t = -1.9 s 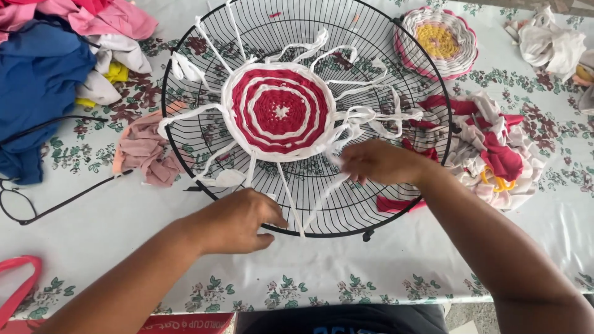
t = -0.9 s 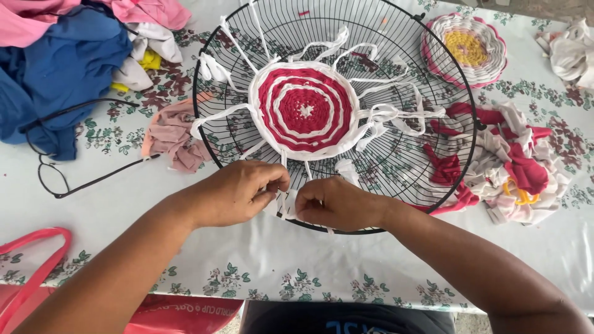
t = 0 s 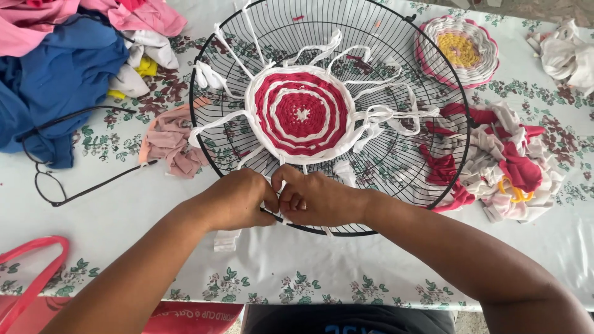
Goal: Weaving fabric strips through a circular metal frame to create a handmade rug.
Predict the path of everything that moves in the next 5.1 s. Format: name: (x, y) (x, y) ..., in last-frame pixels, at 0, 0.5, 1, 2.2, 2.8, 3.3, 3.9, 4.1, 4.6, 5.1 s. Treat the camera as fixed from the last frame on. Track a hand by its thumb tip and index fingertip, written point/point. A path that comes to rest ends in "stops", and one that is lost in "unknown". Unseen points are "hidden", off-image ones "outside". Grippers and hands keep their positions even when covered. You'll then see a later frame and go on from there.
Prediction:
round black wire fan guard: (329, 109) (335, 104) (359, 101) (356, 96) (356, 95) (357, 97) (356, 98) (356, 97) (360, 100) (363, 98)
red and white woven round rug: (302, 114) (310, 114) (333, 113) (332, 106) (333, 105) (335, 107) (335, 108) (335, 107) (339, 108) (344, 107)
left hand: (271, 219)/(265, 217) (313, 218)/(307, 221) (319, 222)/(316, 214) (324, 202)/(328, 204) (326, 210)/(335, 205) (323, 215)/(332, 210) (318, 217)/(331, 187) (321, 215)/(324, 212) (324, 217)/(326, 219) (346, 220)/(344, 216)
right hand: (291, 213)/(279, 188) (332, 215)/(313, 192) (343, 220)/(325, 187) (332, 216)/(290, 215) (345, 213)/(327, 193) (354, 202)/(337, 164) (344, 212)/(316, 195) (349, 220)/(329, 210) (350, 213)/(331, 204) (363, 219)/(340, 221)

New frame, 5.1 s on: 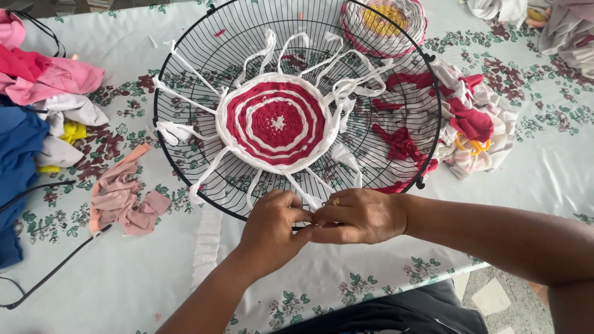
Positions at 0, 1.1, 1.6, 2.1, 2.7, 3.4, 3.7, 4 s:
round black wire fan guard: (297, 106) (294, 108) (293, 108) (293, 108) (289, 115) (295, 117) stops
red and white woven round rug: (278, 122) (272, 125) (269, 124) stops
left hand: (318, 229)/(315, 224) (315, 227)/(301, 228) (310, 218)/(300, 222) (310, 212)/(294, 210) (243, 204)/(248, 209) (245, 219)/(244, 203) (245, 222)/(227, 220) (251, 221)/(235, 228)
right hand: (330, 227)/(308, 237) (316, 221)/(294, 172) (315, 219)/(304, 208) (322, 219)/(311, 217) (325, 184)/(314, 188) (263, 211)/(238, 166) (266, 217)/(236, 164) (265, 221)/(236, 164)

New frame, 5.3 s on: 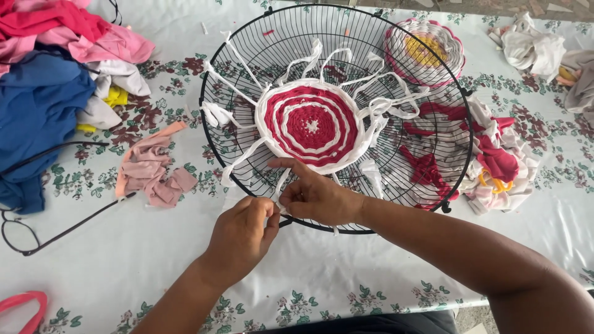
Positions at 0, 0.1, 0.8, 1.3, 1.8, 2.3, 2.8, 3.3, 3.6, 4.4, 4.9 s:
loose white fabric strip: (226, 250) (226, 250) (226, 250) (163, 179) (156, 183) stops
left hand: (272, 215)/(270, 210) (272, 217)/(268, 214) (275, 225)/(262, 215) (273, 227)/(270, 208) (275, 230)/(280, 210) (243, 206)/(244, 195) (222, 183)/(226, 175) (225, 182)/(228, 174) (230, 182)/(228, 181) (229, 178)/(234, 177) (233, 178)/(235, 177)
right hand: (292, 210)/(270, 163) (296, 211)/(272, 170) (291, 206)/(264, 177) (301, 212)/(296, 214) (308, 205)/(305, 196) (295, 177)/(285, 159) (240, 174)/(223, 140) (233, 182)/(208, 138) (241, 172)/(206, 154) (240, 177)/(223, 122) (241, 177)/(209, 125)

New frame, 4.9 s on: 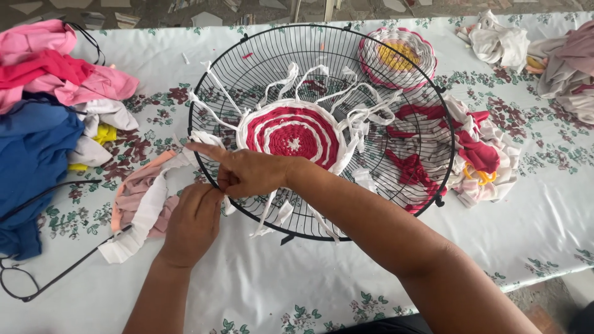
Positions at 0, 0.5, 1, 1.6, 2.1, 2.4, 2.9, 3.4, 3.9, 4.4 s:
round black wire fan guard: (321, 132) (321, 132) (321, 132) (321, 132) (321, 132) (321, 132) (321, 132) (320, 131) (341, 137) (343, 142)
red and white woven round rug: (294, 145) (294, 145) (294, 145) (294, 145) (294, 145) (294, 145) (296, 143) (293, 143) (318, 154) (318, 156)
left hand: (221, 193)/(222, 192) (223, 195)/(222, 192) (228, 201)/(227, 200) (227, 197)/(225, 197) (225, 196)/(224, 195) (228, 209)/(217, 193) (221, 208)/(217, 191) (213, 192)/(215, 172) (235, 207)/(245, 188) (218, 180)/(224, 165)
right hand: (229, 191)/(192, 144) (233, 193)/(194, 156) (240, 191)/(230, 181) (236, 190)/(236, 185) (238, 192)/(238, 188) (237, 193)/(237, 193) (238, 184)/(241, 181) (264, 156)/(261, 143) (238, 166)/(234, 163) (256, 129)/(247, 122)

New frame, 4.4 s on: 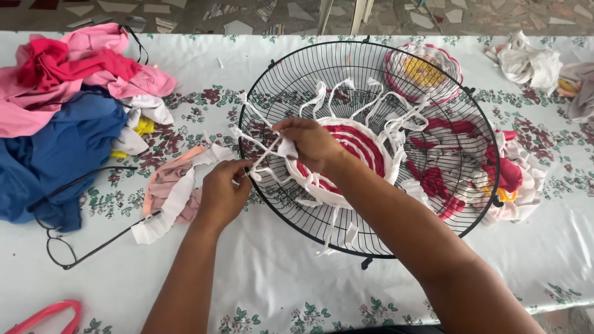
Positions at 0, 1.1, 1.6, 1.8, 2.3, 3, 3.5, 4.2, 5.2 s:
red and white woven round rug: (341, 162) (340, 154) (349, 140) (350, 139) (346, 142) (343, 144) (346, 146) (342, 139) (342, 140)
left hand: (244, 179)/(250, 165) (258, 168)/(252, 171) (280, 178)/(263, 157) (264, 167)/(265, 171) (260, 184)/(253, 173) (229, 189)/(222, 186) (223, 157)/(229, 148) (235, 144)/(236, 138) (228, 143)/(220, 133)
right hand: (283, 133)/(275, 126) (354, 141)/(364, 129) (368, 123)/(382, 116) (367, 126)/(381, 117) (331, 132)/(323, 118) (294, 155)/(295, 160) (305, 146)/(295, 141) (245, 141)/(237, 121) (241, 142)/(220, 134)

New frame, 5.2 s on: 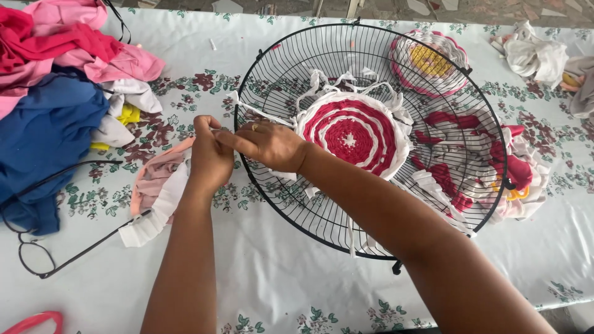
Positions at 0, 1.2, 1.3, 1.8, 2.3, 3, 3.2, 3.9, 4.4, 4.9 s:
left hand: (224, 140)/(216, 128) (226, 141)/(225, 127) (227, 141)/(226, 128) (225, 144)/(224, 133) (229, 137)/(233, 126) (234, 107)/(232, 84) (236, 102)/(235, 79) (229, 107)/(237, 84) (221, 105)/(232, 89) (222, 108)/(220, 93)
right hand: (240, 140)/(218, 132) (254, 151)/(257, 147) (253, 147)/(258, 145) (259, 134)/(241, 122) (288, 153)/(288, 147) (250, 107)/(244, 72) (243, 106)/(235, 73) stops

